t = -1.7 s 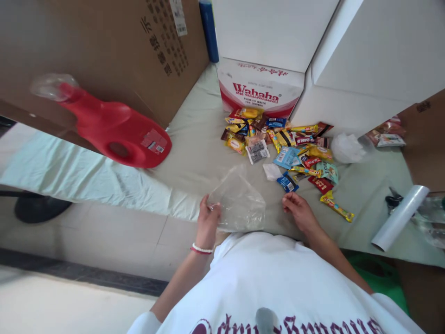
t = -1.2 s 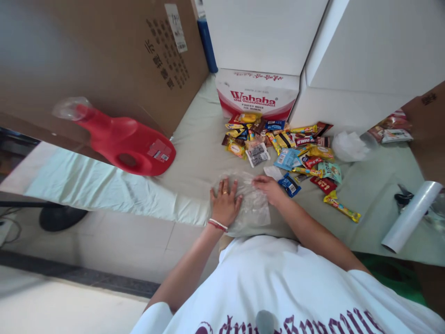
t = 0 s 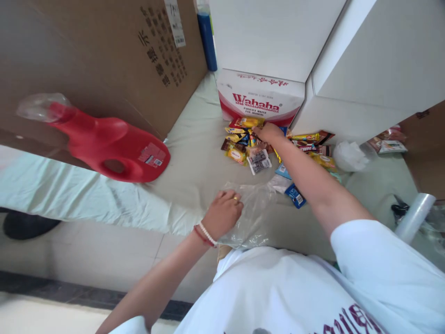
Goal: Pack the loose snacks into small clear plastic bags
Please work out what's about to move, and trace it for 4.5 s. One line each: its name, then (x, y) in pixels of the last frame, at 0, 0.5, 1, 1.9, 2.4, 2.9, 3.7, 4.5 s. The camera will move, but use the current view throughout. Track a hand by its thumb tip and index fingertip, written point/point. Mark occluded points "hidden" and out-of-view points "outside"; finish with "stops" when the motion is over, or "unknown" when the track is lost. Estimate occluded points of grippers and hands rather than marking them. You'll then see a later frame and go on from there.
clear plastic bag: (250, 212) (249, 209) (249, 209) (249, 209) (254, 210) (256, 220) (259, 213) (262, 209)
dark brown snack packet: (258, 133) (253, 132) (233, 147) (273, 214) (286, 221) (264, 213) stops
left hand: (239, 209)/(238, 212) (246, 217)/(248, 202) (245, 223)/(245, 207) (237, 222)/(238, 204) (229, 235)/(243, 219) (252, 244)/(250, 223) (228, 211)/(224, 203) (248, 207)/(235, 194)
right hand: (255, 130)/(263, 132) (257, 145)/(257, 134) (238, 153)/(239, 144) (283, 222)/(268, 207) (296, 229)/(281, 215) (273, 215)/(260, 205) (286, 200)/(286, 202) (253, 184)/(254, 189)

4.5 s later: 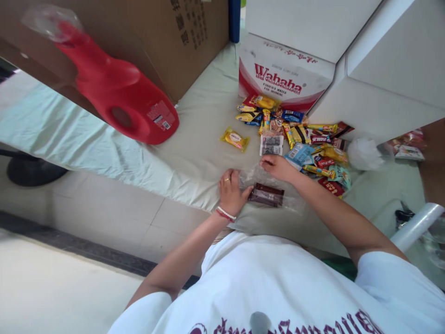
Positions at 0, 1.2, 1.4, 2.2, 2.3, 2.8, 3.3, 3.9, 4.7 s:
clear plastic bag: (264, 190) (276, 193) (265, 186) (284, 197) (292, 195) hidden hidden hidden hidden
dark brown snack packet: (267, 195) (273, 193) (264, 186) (283, 197) (291, 195) hidden hidden hidden hidden
clear plastic bag: (288, 167) (288, 167) (288, 167) (288, 167) (288, 167) (288, 167) (288, 167) (294, 159) (276, 183)
left hand: (251, 185)/(240, 171) (266, 201)/(273, 192) (268, 201)/(272, 196) (282, 204)/(284, 193) (292, 218)/(305, 217) (254, 201)/(257, 199) (247, 203)/(252, 201) (251, 201)/(253, 200) (281, 181)/(276, 186)
right hand: (261, 163)/(260, 168) (294, 196)/(292, 196) (276, 186)/(273, 184) (303, 193)/(290, 197) (305, 198)/(295, 201) unknown

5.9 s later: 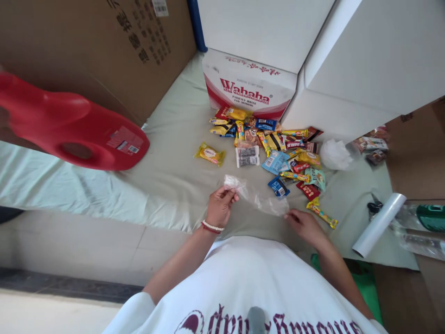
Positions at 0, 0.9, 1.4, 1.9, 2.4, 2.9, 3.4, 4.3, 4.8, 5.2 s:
clear plastic bag: (257, 196) (271, 205) (248, 212) (271, 206) (262, 200) (254, 201) (254, 195) (244, 202) (238, 206) (231, 210)
left hand: (239, 189)/(235, 191) (252, 189)/(249, 194) (230, 203)/(221, 204) (246, 197)/(239, 200) (250, 203)/(244, 205) (244, 186)/(239, 192) (245, 192)/(248, 200) unknown
right hand: (287, 210)/(289, 215) (334, 177)/(330, 174) (354, 140)/(368, 142) unknown

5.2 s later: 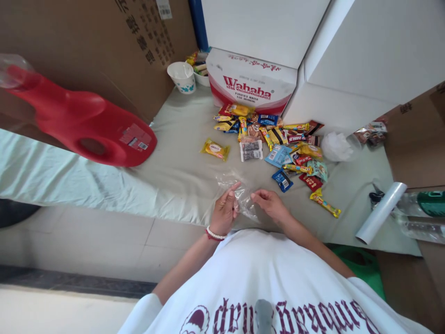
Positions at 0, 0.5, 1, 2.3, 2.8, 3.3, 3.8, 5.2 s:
clear plastic bag: (239, 196) (238, 196) (239, 191) (245, 193) (241, 194) (241, 194) (245, 204) (240, 192)
light blue snack packet: (277, 156) (277, 156) (277, 156) (277, 156) (278, 156) (247, 192) (248, 194) (244, 192)
left hand: (234, 190)/(240, 183) (233, 191)/(240, 184) (217, 196)/(225, 193) (233, 199)/(237, 186) (238, 198)/(241, 182) (226, 217)/(230, 197) (216, 198)/(217, 201) (217, 187)/(218, 185)
right hand: (252, 193)/(255, 201) (247, 197)/(252, 204) (273, 177)/(276, 178) (277, 213)/(267, 206) (284, 158)/(275, 150) (253, 207)/(246, 188) (280, 203)/(278, 206) (253, 206)/(247, 206)

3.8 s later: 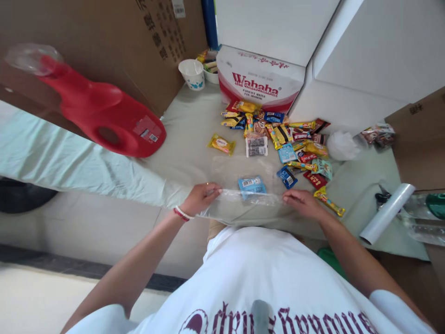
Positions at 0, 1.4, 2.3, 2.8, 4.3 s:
clear plastic bag: (250, 193) (246, 182) (261, 181) (260, 181) (251, 178)
left hand: (221, 190)/(222, 193) (222, 179)/(224, 177) (248, 184)/(249, 184) (250, 189)/(250, 186) (254, 190)/(249, 168)
right hand: (283, 197)/(281, 201) (256, 200)/(250, 200) (254, 199)/(246, 189) (264, 173)/(256, 170) (257, 182)/(250, 181)

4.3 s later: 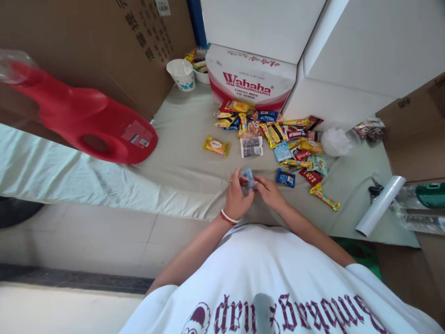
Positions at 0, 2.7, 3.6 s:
white paper cup: (181, 74) (227, 127) (263, 191)
left hand: (251, 191)/(246, 169) (220, 143)/(225, 147) (242, 193)/(256, 198)
right hand: (253, 182)/(247, 182) (309, 173)/(301, 166) (302, 134)/(314, 116)

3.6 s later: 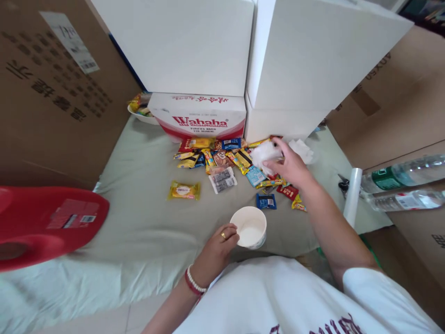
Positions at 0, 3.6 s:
white paper cup: (248, 228) (333, 121)

